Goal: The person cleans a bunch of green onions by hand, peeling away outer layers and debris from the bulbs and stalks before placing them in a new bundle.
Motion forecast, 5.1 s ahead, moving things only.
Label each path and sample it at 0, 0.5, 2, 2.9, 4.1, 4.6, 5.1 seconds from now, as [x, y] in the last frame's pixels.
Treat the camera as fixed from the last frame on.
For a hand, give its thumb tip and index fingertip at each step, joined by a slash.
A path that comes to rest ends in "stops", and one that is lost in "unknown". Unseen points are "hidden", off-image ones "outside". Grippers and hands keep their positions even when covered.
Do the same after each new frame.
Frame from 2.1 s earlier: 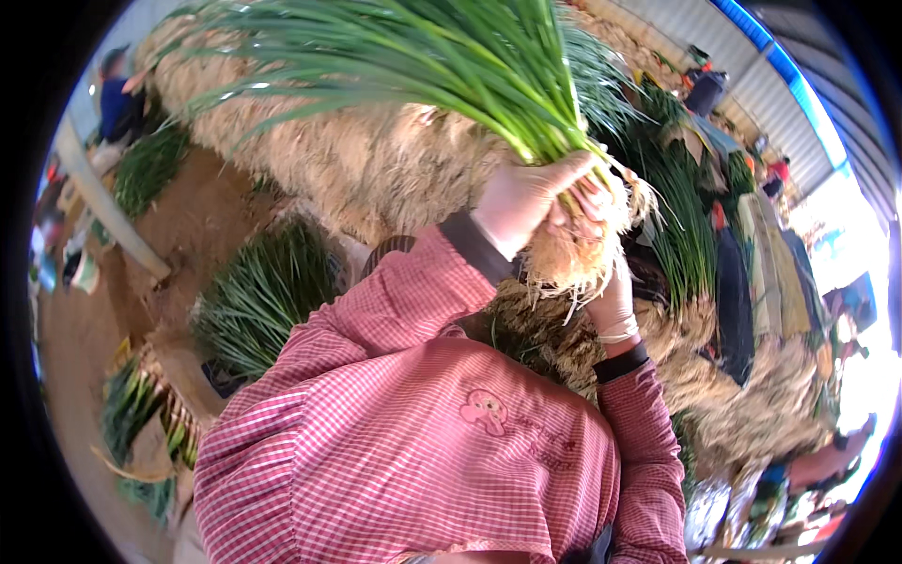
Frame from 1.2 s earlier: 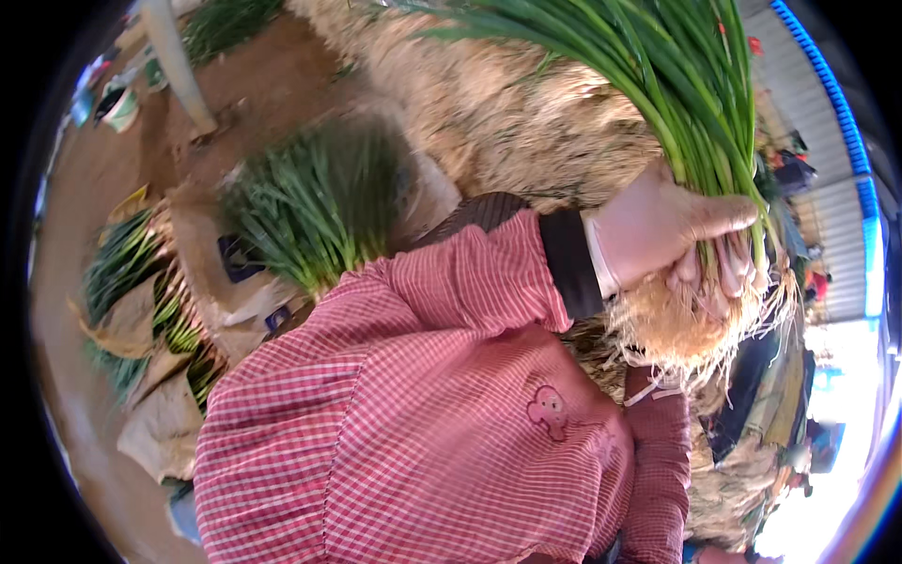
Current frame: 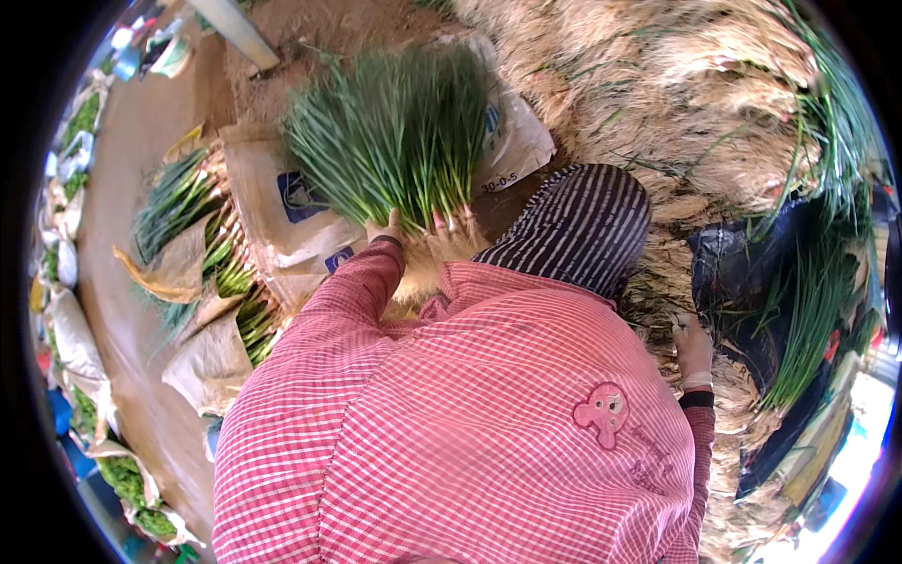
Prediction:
large bundle of green onions: [378, 176] [549, 135] stops
small bunch of peeled green onions: hidden hidden [738, 364] [721, 330] [711, 327] [724, 303] [738, 301]
left hand: [397, 212]/[375, 220] [349, 149]/[341, 140] [713, 380]/[716, 369] [724, 333]/[709, 352] [698, 348]/[707, 341] [715, 325]/[720, 321] [741, 317]/[739, 319]
right hand: [678, 330]/[682, 321] [684, 381]/[683, 379] [726, 373]/[721, 373] [697, 357]/[702, 354] [711, 360]/[710, 363] [759, 359]/[753, 356] [724, 388]/[723, 392]

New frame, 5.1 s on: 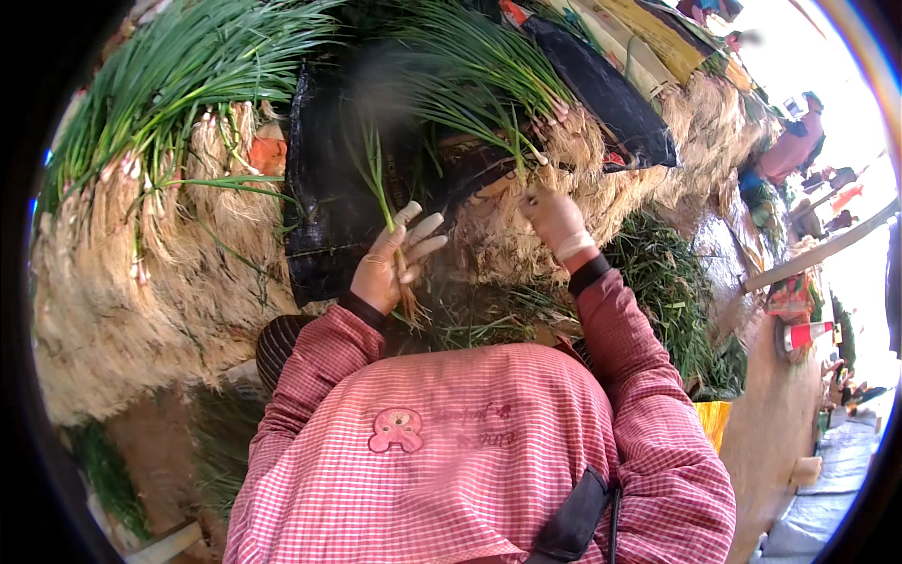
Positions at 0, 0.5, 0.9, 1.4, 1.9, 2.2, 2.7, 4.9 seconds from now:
small bunch of peeled green onions: [389, 219] [419, 241] [419, 238] [419, 240] [372, 209] [373, 226] [394, 241] [404, 242]
left hand: [402, 222]/[420, 206] [449, 259]/[442, 256] [428, 251]/[439, 245] [422, 244]/[448, 246] [370, 216]/[393, 210] [389, 220]/[406, 211] [410, 262]/[420, 256] [404, 262]/[415, 278]
right hand: [520, 208]/[530, 202] [443, 236]/[444, 223] [476, 253]/[469, 254] [461, 294]/[455, 280] [537, 246]/[537, 236] [490, 191]/[496, 190] [457, 234]/[457, 235] [437, 283]/[434, 284]

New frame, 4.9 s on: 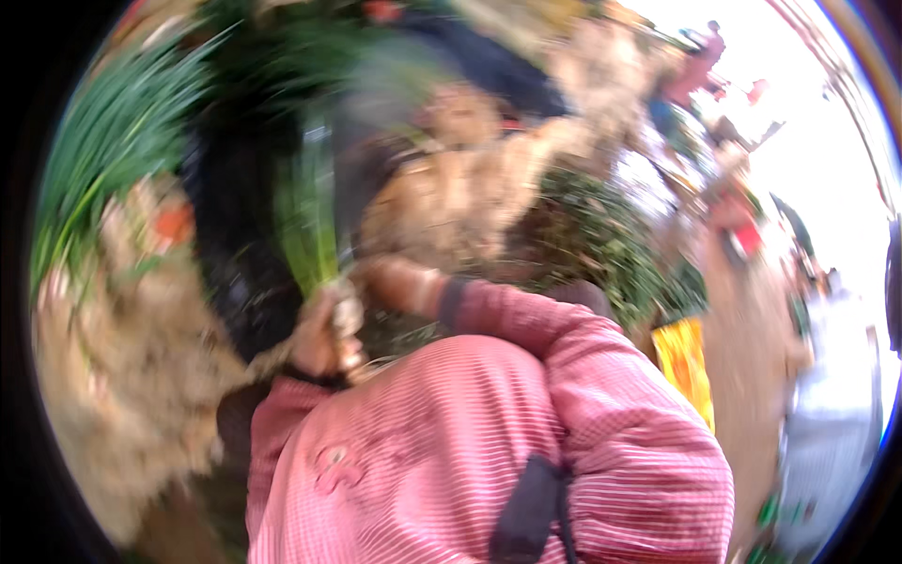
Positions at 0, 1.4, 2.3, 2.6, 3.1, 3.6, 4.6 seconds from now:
small bunch of peeled green onions: [321, 268] [273, 264] [319, 267] [304, 275] [284, 260] [289, 246] [314, 278]
loose bunch of unpeeled green onions: [381, 78] [381, 78] [381, 78] [397, 72] [408, 75] [415, 98] [378, 105]
left hand: [327, 287]/[342, 300] [275, 272]/[304, 250] [329, 268]/[334, 257] [314, 273]/[325, 267] [296, 257]/[306, 238] [299, 251]/[321, 234] [339, 280]/[344, 271]
right hand: [368, 297]/[366, 299] [390, 274]/[396, 274] [362, 283]/[370, 277] [443, 121]/[462, 84] [484, 108]/[479, 79] [444, 137]/[457, 133] [360, 263]/[357, 252]

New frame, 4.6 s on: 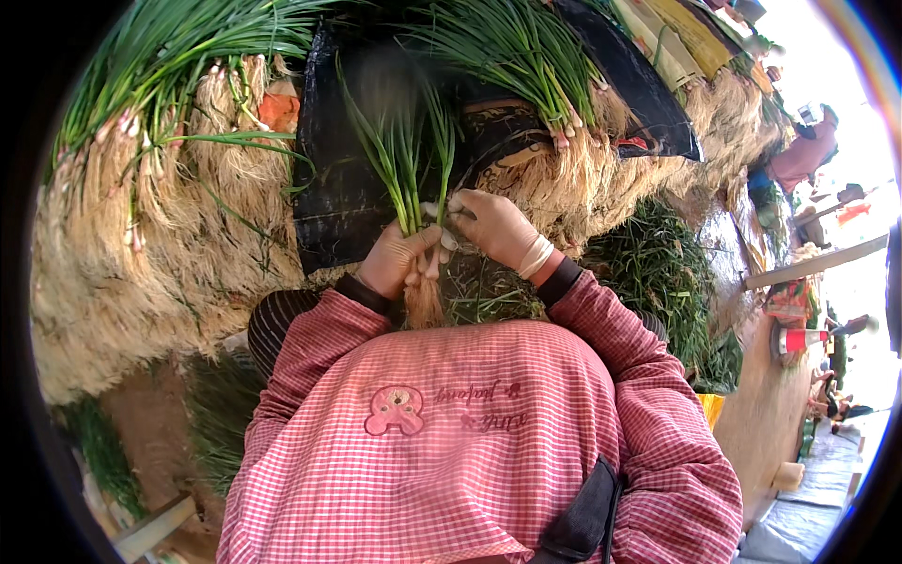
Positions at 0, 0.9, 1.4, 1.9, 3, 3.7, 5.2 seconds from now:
small bunch of peeled green onions: [411, 214] [386, 195] [427, 210] [400, 209] [420, 215] [393, 192] [410, 210]
left hand: [438, 225]/[444, 219] [406, 203]/[427, 181] [455, 233]/[464, 234] [421, 226]/[434, 197] [444, 222]/[456, 221] [418, 210]/[432, 186] [440, 228]/[444, 217]
right hand: [459, 217]/[458, 206] [552, 135]/[571, 129] [474, 223]/[476, 212] [522, 156]/[526, 133] [455, 191]/[446, 198] [556, 138]/[566, 134] [539, 282]/[540, 289]

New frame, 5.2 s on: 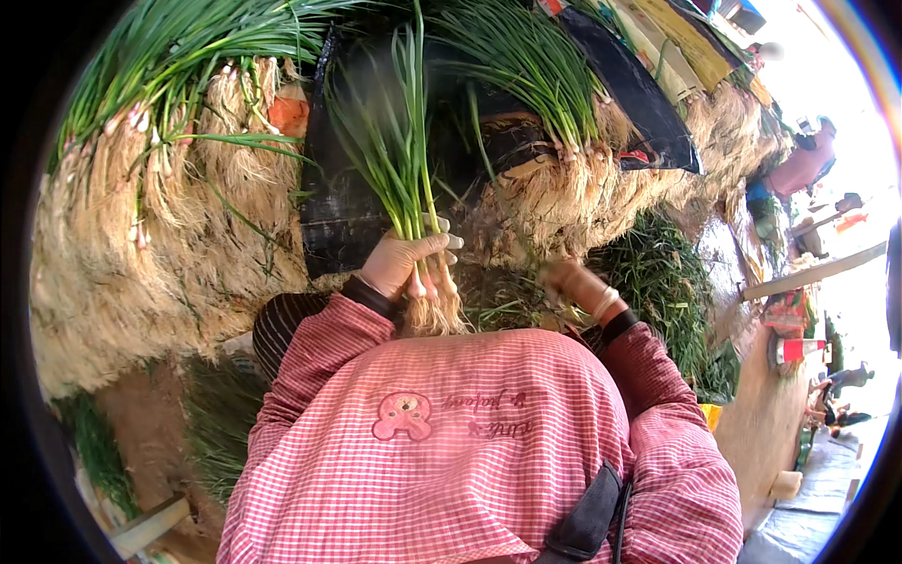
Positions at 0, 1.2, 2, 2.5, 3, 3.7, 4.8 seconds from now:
small bunch of peeled green onions: [413, 219] [426, 223] [429, 223] [400, 203] [429, 223] [429, 228] [415, 223]
left hand: [442, 236]/[446, 226] [445, 237]/[460, 229] [446, 237]/[461, 211] [420, 209]/[443, 185] [456, 239]/[461, 252] [455, 244]/[457, 238] [433, 238]/[451, 222]
right hand: [538, 291]/[539, 297] [467, 195]/[480, 198] [541, 263]/[540, 247] [542, 150]/[561, 144] [464, 214]/[480, 214] [468, 178]/[458, 187] [510, 200]/[502, 195]

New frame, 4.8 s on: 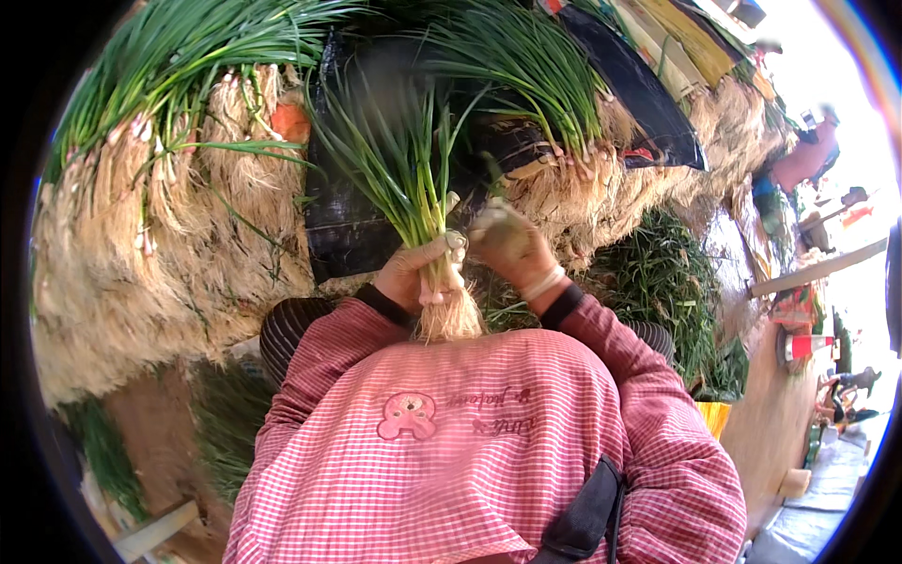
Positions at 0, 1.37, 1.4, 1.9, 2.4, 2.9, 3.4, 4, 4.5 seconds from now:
small bunch of peeled green onions: [421, 226] [387, 201] [387, 200] [422, 223] [424, 228] [398, 208] [421, 218] [435, 231] [428, 233]
single green onion: hidden hidden hidden hidden hidden hidden [522, 155] [511, 123] [511, 123]
left hand: [439, 241]/[457, 225] [410, 208]/[426, 176] [404, 205]/[428, 175] [447, 234]/[459, 236] [445, 233]/[462, 242] [418, 219]/[445, 189] [452, 233]/[459, 209] [457, 243]/[466, 256] [445, 242]/[463, 242]
right hand: [517, 202]/[508, 197] [552, 152]/[558, 150] [551, 149]/[558, 148] [464, 225]/[480, 230] [482, 192]/[475, 208] [568, 151]/[579, 147] [530, 186]/[545, 171] [470, 201]/[454, 214] [476, 199]/[465, 201]

